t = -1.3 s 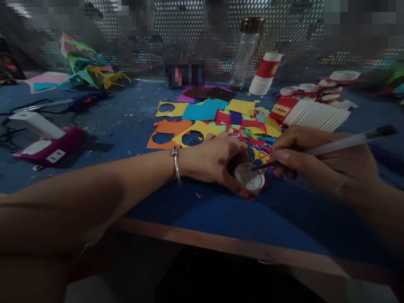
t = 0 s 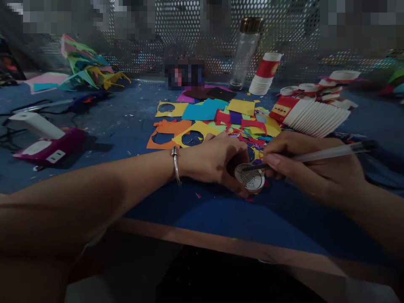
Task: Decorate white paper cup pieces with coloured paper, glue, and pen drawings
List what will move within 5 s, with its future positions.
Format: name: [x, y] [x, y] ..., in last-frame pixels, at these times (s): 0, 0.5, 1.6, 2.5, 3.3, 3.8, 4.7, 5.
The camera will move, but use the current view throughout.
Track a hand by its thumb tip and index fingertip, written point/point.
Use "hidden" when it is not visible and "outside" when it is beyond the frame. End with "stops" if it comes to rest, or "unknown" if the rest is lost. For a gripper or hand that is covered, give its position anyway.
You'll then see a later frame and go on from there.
decorated paper cup base with pen drawing: [249, 178] [250, 178] [249, 177] [249, 176] [248, 143] [251, 145] [261, 142] [258, 141]
clear pen with black cap: [311, 157] [305, 157] [327, 157] [327, 159] [323, 123] [313, 131] [325, 131] [324, 129]
left hand: [246, 197]/[243, 172] [247, 196]/[243, 171] [246, 195]/[241, 171] [244, 195]/[241, 171] [238, 155]/[252, 130] [238, 157]/[258, 135] [261, 147]/[246, 136] [255, 148]/[243, 140]
right hand: [264, 157]/[268, 172] [261, 158]/[264, 169] [272, 164]/[280, 181] [270, 164]/[276, 182] [283, 121]/[282, 120] [267, 141]/[271, 129] [269, 137]/[281, 131] [269, 135]/[279, 130]

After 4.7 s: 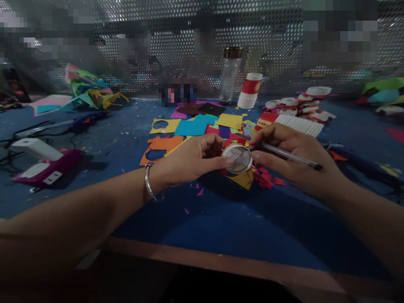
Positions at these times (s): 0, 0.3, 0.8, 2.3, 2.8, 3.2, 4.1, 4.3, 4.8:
decorated paper cup base with pen drawing: [237, 159] [236, 159] [236, 161] [236, 154] [225, 144] [229, 147] [218, 134] [215, 134] [223, 135]
clear pen with black cap: [283, 152] [283, 151] [286, 150] [287, 145] [280, 153] [266, 180] [249, 193] stops
left hand: [237, 164]/[226, 154] [234, 165]/[224, 157] [235, 168]/[224, 159] [240, 168]/[231, 155] [235, 151]/[223, 143] [220, 146]/[219, 142] [229, 141]/[222, 136] [228, 138]/[222, 135] [236, 140]/[230, 137]
right hand: [243, 155]/[253, 149] [243, 154]/[253, 149] [250, 152]/[256, 148] [248, 145]/[252, 146] [251, 153]/[250, 148] [252, 166]/[243, 172] [247, 170]/[236, 176] [249, 159]/[242, 166] [241, 149]/[243, 162]

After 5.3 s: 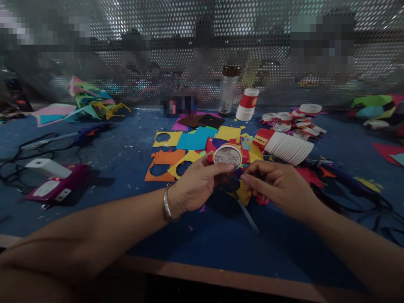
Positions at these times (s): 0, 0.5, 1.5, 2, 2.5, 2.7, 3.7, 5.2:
decorated paper cup base with pen drawing: [228, 157] [237, 154] [297, 96] [308, 106] stops
red and white paper cup: [249, 101] [249, 101] [249, 101] [249, 101] [249, 101] [249, 101] [249, 101] [255, 90]
left hand: [243, 165]/[234, 158] [237, 172]/[229, 160] [237, 202]/[249, 212] [237, 208]/[250, 216] [242, 210]/[252, 218] [249, 219]/[257, 223] [310, 199]/[319, 198] [254, 84]/[257, 82]
right hand: [234, 178]/[244, 185] [247, 169]/[254, 177] [308, 102]/[311, 106] [313, 95]/[308, 94] [318, 109]/[315, 116] [271, 141]/[282, 153] [229, 161]/[238, 172] [255, 168]/[268, 180]

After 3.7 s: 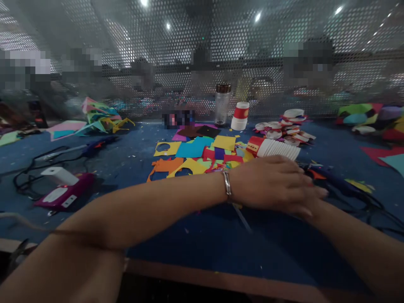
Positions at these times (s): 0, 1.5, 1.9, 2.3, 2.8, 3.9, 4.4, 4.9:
red and white paper cup: [241, 113] [244, 104] [239, 98] [243, 150] [236, 158] [217, 140] [221, 143] [224, 144]
left hand: [295, 197]/[302, 195] [243, 99]/[244, 97] [230, 94]/[229, 96] [226, 144]/[223, 148] [228, 161]/[223, 147] [214, 149]/[208, 138] [217, 153]/[211, 140] [220, 156]/[213, 142]
right hand: [222, 166]/[231, 175] [245, 171]/[258, 182] [247, 169]/[258, 180] [242, 161]/[253, 174] [239, 163]/[254, 178] [268, 176]/[274, 183] [284, 165]/[298, 175] [302, 197]/[307, 203]

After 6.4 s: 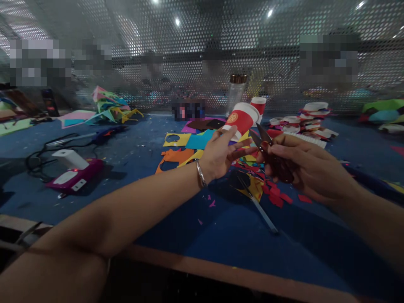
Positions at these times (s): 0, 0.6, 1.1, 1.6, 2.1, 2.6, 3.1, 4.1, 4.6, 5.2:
red and white paper cup: [241, 122] [212, 114] [247, 126] [260, 134] [259, 134] [259, 136] [258, 135] [252, 133] [258, 136] [261, 137]
black thread snips: [269, 152] [276, 160] [294, 156] [280, 160] [278, 159] [280, 160] [281, 160] [277, 162] stops
left hand: [241, 125]/[235, 129] [213, 118]/[207, 115] [249, 141]/[239, 120] [256, 146]/[246, 130] [260, 151]/[244, 132] [263, 155]/[238, 139] [262, 155]/[238, 139] [252, 152]/[233, 138] [256, 154]/[238, 137] [259, 151]/[242, 138]
right hand: [264, 150]/[269, 155] [272, 157]/[277, 163] [288, 152]/[290, 152] [274, 159]/[270, 156] [275, 155]/[281, 174] [275, 156]/[283, 174] [276, 155]/[285, 174] [268, 154]/[282, 175] [268, 146]/[279, 172] [268, 148]/[274, 170]

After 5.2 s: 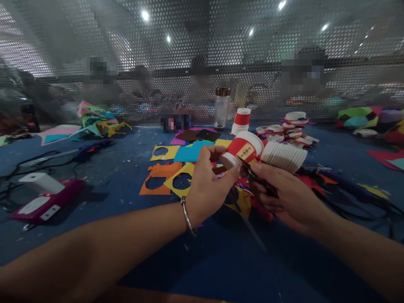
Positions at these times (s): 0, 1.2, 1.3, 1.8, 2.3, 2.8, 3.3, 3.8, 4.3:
red and white paper cup: [242, 151] [246, 148] [246, 149] [248, 148] [248, 150] [252, 147] stops
black thread snips: [256, 177] [258, 172] [259, 172] [260, 170] [259, 174] [260, 170] [258, 171] stops
left hand: [241, 165]/[224, 152] [241, 161]/[229, 153] [242, 161]/[229, 153] [243, 161]/[231, 154] [243, 161]/[231, 154] [249, 161]/[233, 153] stops
right hand: [247, 164]/[257, 184] [252, 160]/[256, 181] [252, 160]/[255, 180] [255, 161]/[252, 174] [255, 160]/[256, 174] [256, 162]/[259, 172] [254, 164]/[256, 174] [258, 163]/[261, 175] [256, 164]/[258, 176]

